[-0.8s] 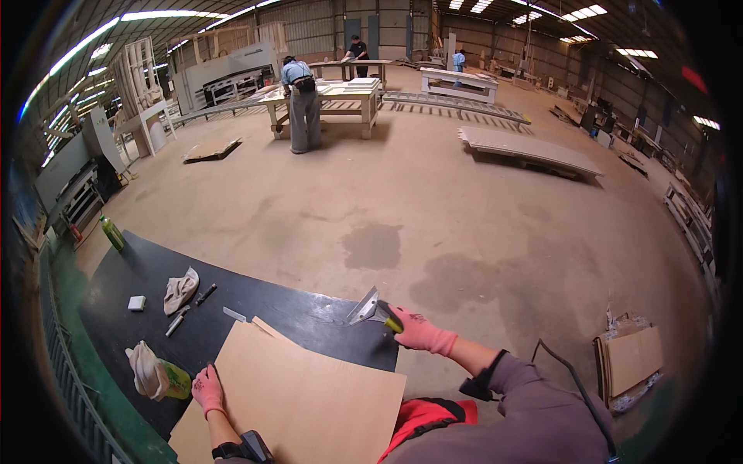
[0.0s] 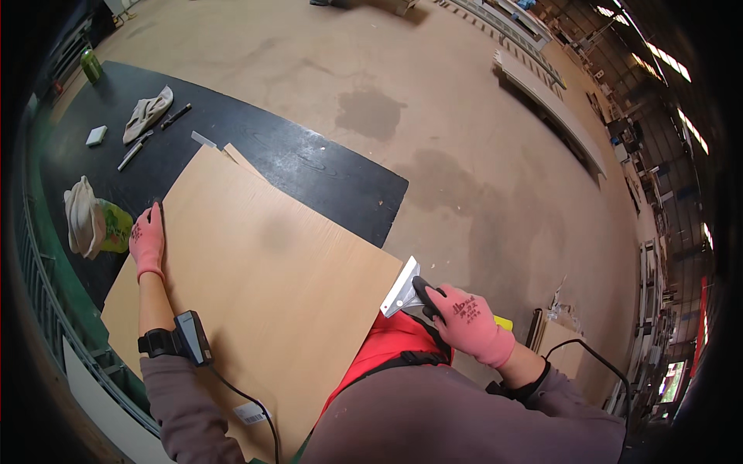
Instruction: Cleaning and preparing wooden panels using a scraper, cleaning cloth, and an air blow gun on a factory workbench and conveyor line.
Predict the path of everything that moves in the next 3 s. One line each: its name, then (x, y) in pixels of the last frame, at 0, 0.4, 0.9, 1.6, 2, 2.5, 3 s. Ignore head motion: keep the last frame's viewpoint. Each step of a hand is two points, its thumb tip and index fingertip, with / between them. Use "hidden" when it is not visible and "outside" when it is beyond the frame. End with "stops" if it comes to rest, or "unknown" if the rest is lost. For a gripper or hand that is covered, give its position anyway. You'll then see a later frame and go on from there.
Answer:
metal scraper with black and yellow handle: (420, 297) (417, 286) (401, 271) (305, 207) (236, 163) (233, 134) (197, 161)
left hand: (155, 203)/(151, 211) (154, 200)/(150, 208) (152, 202)/(149, 209) (158, 203)/(156, 208) (160, 205)/(158, 209) (128, 241)/(120, 236) (264, 458)/(250, 459)
right hand: (437, 316)/(429, 292) (434, 304)/(426, 284) (420, 287)/(410, 268) (330, 214)/(311, 198) (253, 163)/(241, 157) (246, 121)/(228, 128) (207, 149)/(192, 158)

